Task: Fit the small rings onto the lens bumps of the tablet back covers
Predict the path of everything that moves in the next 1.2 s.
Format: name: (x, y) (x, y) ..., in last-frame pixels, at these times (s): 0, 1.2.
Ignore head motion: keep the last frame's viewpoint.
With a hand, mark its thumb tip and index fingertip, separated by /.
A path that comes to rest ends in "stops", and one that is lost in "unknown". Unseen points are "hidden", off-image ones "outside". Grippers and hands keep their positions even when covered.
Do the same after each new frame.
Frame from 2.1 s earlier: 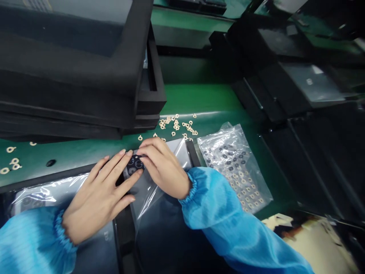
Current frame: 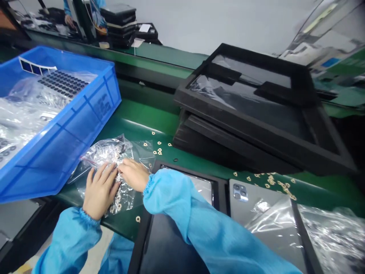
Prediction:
left hand: (118, 181)/(120, 169) (132, 197)/(135, 190)
right hand: (122, 172)/(120, 174) (142, 193)/(139, 199)

